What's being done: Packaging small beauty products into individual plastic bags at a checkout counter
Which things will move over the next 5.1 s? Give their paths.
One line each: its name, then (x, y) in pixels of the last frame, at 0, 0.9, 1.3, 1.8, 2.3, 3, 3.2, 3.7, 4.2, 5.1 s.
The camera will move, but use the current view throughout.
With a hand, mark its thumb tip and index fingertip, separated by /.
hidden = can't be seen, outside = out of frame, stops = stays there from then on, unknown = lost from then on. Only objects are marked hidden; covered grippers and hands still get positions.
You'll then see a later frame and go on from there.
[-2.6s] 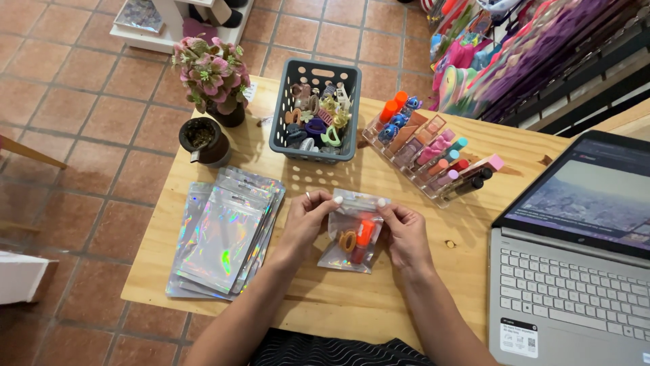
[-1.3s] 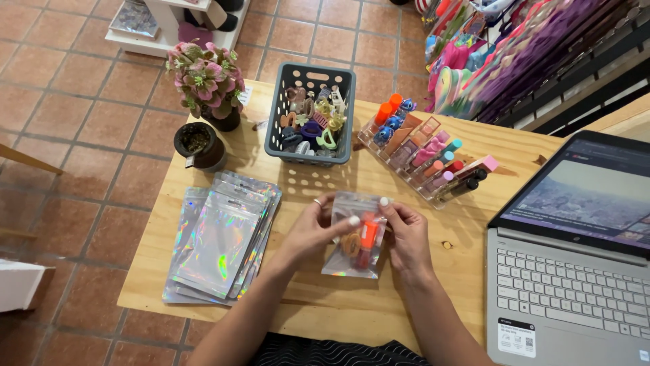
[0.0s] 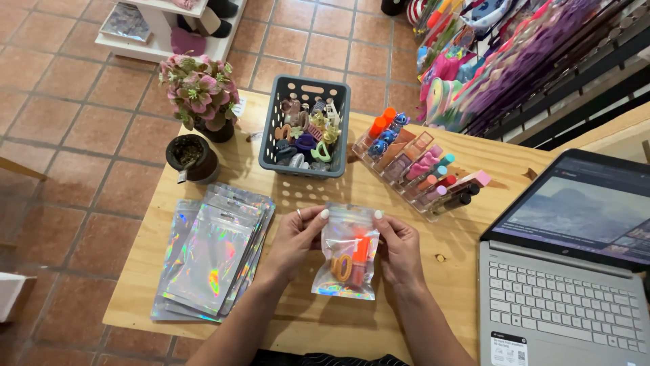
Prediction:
clear holographic bag with orange lip gloss and hair clip: (347, 252) (349, 259) (346, 260) (354, 249) (368, 229) (382, 244) (378, 245) (380, 246) (381, 245) (437, 262)
silver holographic zip bag: (208, 257) (208, 257) (208, 257) (208, 257) (208, 257) (208, 257) (208, 257) (208, 257) (218, 240) (218, 243)
left hand: (327, 214)/(334, 209) (339, 224)/(335, 201) (332, 227)/(334, 216) (335, 218)/(329, 190) (357, 250)/(350, 210) (259, 265)/(226, 231) (244, 274)/(203, 237) (241, 274)/(207, 240) (243, 269)/(207, 236) (205, 258)/(207, 244)
right hand: (375, 216)/(371, 218) (368, 220)/(362, 225) (361, 221)/(355, 224) (381, 215)/(375, 211) (402, 213)/(404, 201) (391, 264)/(401, 243) (389, 264)/(399, 243) (386, 267)/(398, 247) (388, 265)/(398, 244) (434, 288)/(455, 258)

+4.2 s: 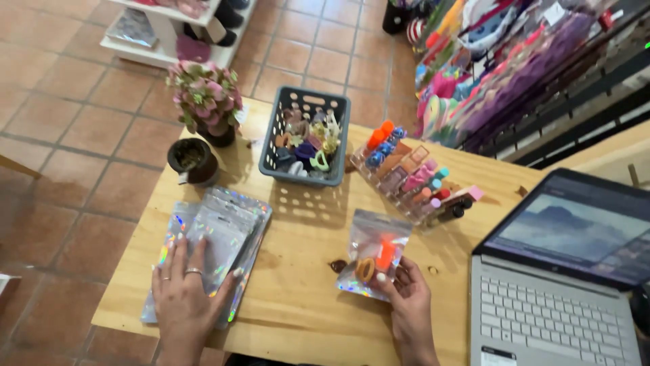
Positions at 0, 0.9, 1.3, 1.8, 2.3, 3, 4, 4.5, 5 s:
clear holographic bag with orange lip gloss and hair clip: (374, 255) (428, 275) (435, 273) (431, 280) stops
silver holographic zip bag: (213, 244) (214, 246) (237, 249) (356, 288) (331, 319) (317, 292) (330, 299) (326, 303) (329, 290)
left hand: (236, 275)/(202, 240) (199, 261)/(202, 248) (207, 262)/(218, 252) (393, 353)/(386, 317) (318, 283)/(327, 268) (313, 253)/(317, 250) (318, 264)/(327, 259) stops
right hand: (380, 276)/(390, 255) (425, 300)/(446, 272) (419, 308)/(435, 278) (385, 288)/(375, 262) (338, 284)/(333, 272) (329, 255)/(323, 251) (329, 258)/(330, 256) (329, 261)/(330, 255) (341, 265)/(334, 255)

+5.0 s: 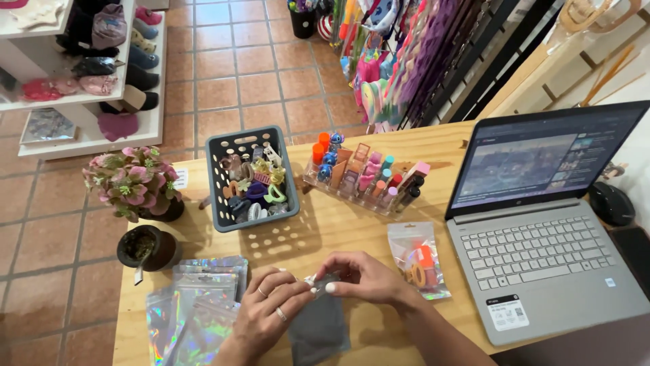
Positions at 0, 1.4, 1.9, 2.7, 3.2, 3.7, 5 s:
silver holographic zip bag: (318, 322) (308, 289) (295, 283) (307, 304) (312, 311) (305, 314) (304, 302)
left hand: (304, 299)/(312, 291) (276, 268)/(276, 267) (261, 264)/(263, 268) (297, 278)/(292, 280) (303, 285)/(302, 282) (294, 283)/(299, 281) (287, 277)/(287, 278)
right hand: (327, 288)/(318, 279) (312, 305)/(304, 252) (310, 303)/(298, 268) (309, 290)/(301, 251) (309, 294)/(308, 281) (311, 292)/(312, 285) (317, 275)/(306, 260)

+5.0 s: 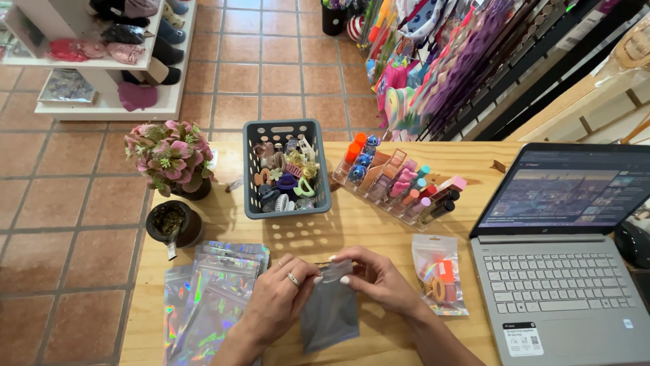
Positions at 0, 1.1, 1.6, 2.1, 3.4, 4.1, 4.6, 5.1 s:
silver holographic zip bag: (329, 305) (318, 294) (313, 293) (316, 292) (313, 294) (313, 298) (317, 299) (319, 298)
left hand: (316, 277)/(315, 278) (297, 267)/(296, 268) (295, 267)/(294, 267) (297, 266)/(296, 266) (301, 267)/(300, 267) (303, 271)/(300, 271) (305, 272)/(305, 273) (307, 273)/(306, 273)
right hand: (344, 279)/(334, 262) (371, 257)/(372, 235) (433, 249)/(441, 238) outside (351, 144)/(353, 140) (349, 153)/(350, 143) (429, 143)/(428, 136) (431, 165)/(435, 158)

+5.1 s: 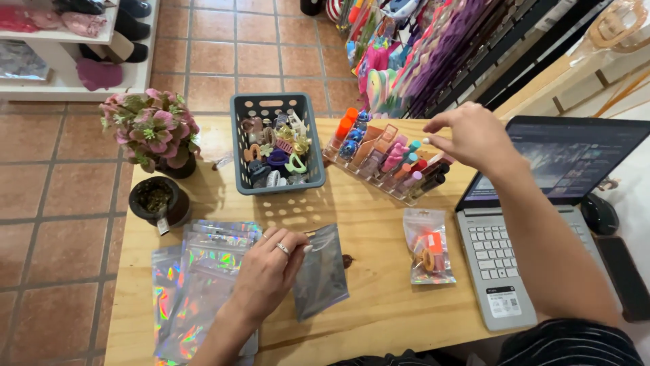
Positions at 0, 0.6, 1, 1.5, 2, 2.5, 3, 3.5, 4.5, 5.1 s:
silver holographic zip bag: (319, 271) (317, 274) (320, 277) (320, 282) (319, 286) (330, 300) (353, 318) (341, 295) (334, 284) (337, 284)
lip gloss tube with teal cap: (411, 149) (411, 153) (445, 123) (332, 211) (325, 257) (342, 300) (373, 325) (349, 296) (335, 285) (336, 283)
left hand: (306, 247)/(305, 247) (305, 246)/(303, 248) (311, 251)/(309, 253) (311, 257)/(314, 255) (313, 255)/(313, 253) (329, 259)/(323, 260) (355, 264)/(351, 266) (333, 245)/(329, 251) (318, 241)/(318, 250) (320, 240)/(320, 248)
right hand: (424, 139)/(427, 133) (417, 149)/(417, 144) (466, 118)/(466, 111) (355, 189)/(346, 173) (329, 228)/(318, 221) (345, 257)/(326, 258) (369, 309)/(353, 303) (375, 213)/(346, 192) (355, 166)/(339, 156) (381, 199)/(378, 194)

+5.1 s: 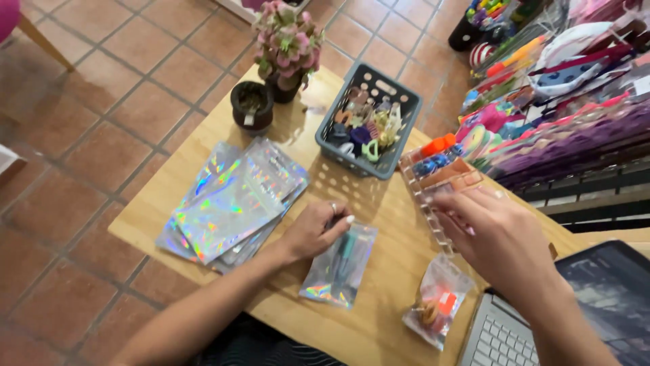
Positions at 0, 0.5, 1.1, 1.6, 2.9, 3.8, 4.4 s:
silver holographic zip bag: (339, 264) (345, 243) (342, 251) (341, 259) (347, 278) (347, 282) (367, 275)
lip gloss tube with teal cap: (344, 257) (349, 241) (347, 243) (347, 253) (350, 275) (353, 281) (374, 275)
light green hair claw clip: (371, 150) hidden hidden (443, 146) (382, 227) (389, 231) (390, 233)
left hand: (351, 219)/(345, 225) (354, 210)/(345, 218) (354, 211)/(344, 219) (353, 221)/(352, 223) (357, 243)/(361, 243) (381, 251)/(374, 252) (384, 243)/(383, 244)
right hand: (434, 213)/(434, 208) (377, 146)/(377, 146) (368, 142)/(378, 142) (460, 149)/(461, 145) (389, 227)/(391, 207) (392, 233)/(403, 211) (391, 235)/(400, 220)

